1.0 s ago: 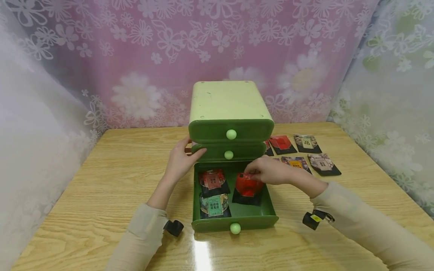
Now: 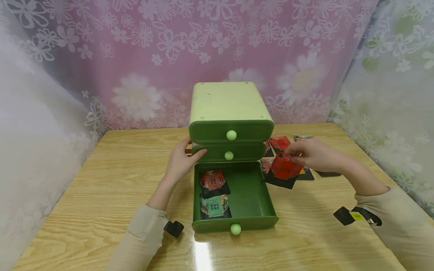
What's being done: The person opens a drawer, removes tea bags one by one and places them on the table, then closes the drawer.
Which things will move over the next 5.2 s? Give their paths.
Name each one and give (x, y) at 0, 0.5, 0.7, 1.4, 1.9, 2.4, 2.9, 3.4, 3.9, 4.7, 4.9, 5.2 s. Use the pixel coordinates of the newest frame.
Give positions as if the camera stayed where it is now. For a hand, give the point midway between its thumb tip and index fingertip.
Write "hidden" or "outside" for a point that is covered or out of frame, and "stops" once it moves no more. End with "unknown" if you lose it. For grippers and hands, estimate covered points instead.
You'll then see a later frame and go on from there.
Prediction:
bright red tea bag: (284, 170) (290, 193) (287, 197) (283, 198) stops
right hand: (290, 160) (291, 180) (286, 184) (278, 184) (277, 184) (277, 184) (279, 181) (269, 177) (249, 180) (229, 183) (225, 184) (216, 184)

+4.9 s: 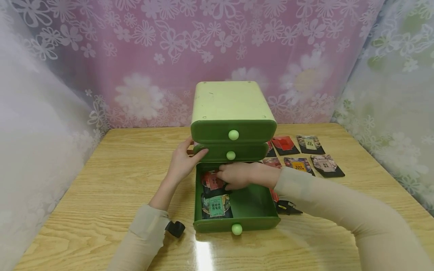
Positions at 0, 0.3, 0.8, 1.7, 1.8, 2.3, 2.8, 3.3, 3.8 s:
dark red tea bag: (216, 184) (215, 184) (215, 187) (219, 193) (220, 194) (224, 189) (243, 172) (282, 159) (311, 181)
right hand: (226, 184) (218, 184) (215, 183) (223, 184) (224, 184) (232, 178) (259, 162) (295, 152) (317, 171)

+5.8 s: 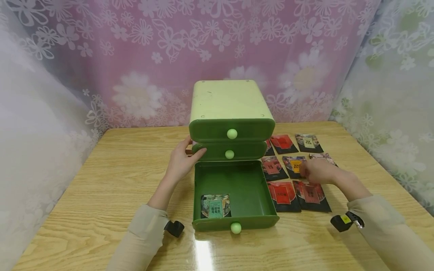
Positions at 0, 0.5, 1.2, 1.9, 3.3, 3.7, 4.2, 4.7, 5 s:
green tea bag: (216, 207) (216, 207) (216, 207) (216, 207) (215, 207) (216, 206) (224, 202) (226, 188) (231, 184)
right hand: (307, 177) (290, 173) (273, 178) (234, 193) (216, 201) (221, 199) (233, 191) (240, 182) (246, 178)

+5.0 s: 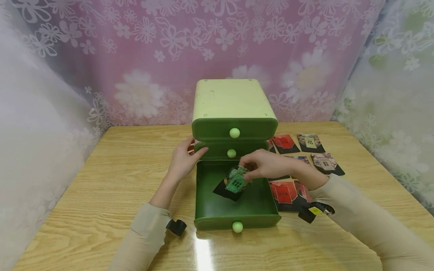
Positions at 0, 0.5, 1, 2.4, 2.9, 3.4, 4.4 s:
green tea bag: (233, 183) (259, 170) (285, 167) hidden hidden (345, 192) (346, 195)
right hand: (248, 178) (273, 163) (296, 160) unknown

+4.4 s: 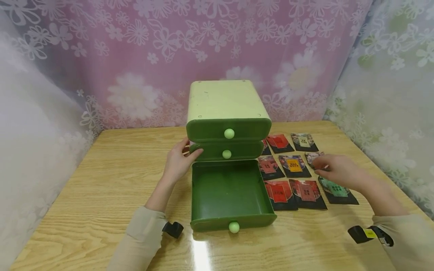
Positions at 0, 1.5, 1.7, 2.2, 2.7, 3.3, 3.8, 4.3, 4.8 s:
green drawer with round knob: (233, 199) (233, 199) (233, 199) (233, 200) (232, 200) (232, 197) (232, 194) (231, 190) (231, 186)
right hand: (316, 170) (235, 234) (235, 235) (233, 234) (233, 233) (232, 228) (234, 223) (233, 217) (233, 213)

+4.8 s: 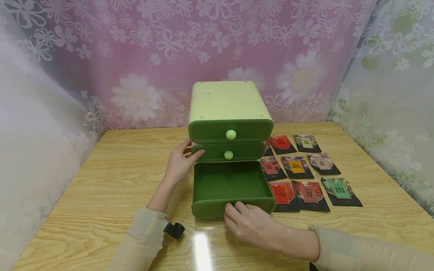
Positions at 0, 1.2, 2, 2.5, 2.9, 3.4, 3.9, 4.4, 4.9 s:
green drawer with round knob: (233, 187) (232, 181) (231, 178) (231, 176) (230, 175) (229, 173) (228, 171) (227, 169) (227, 167)
right hand: (234, 214) (233, 205) (233, 199) (232, 195) (230, 192) (230, 188) (229, 184) (229, 180) (229, 177)

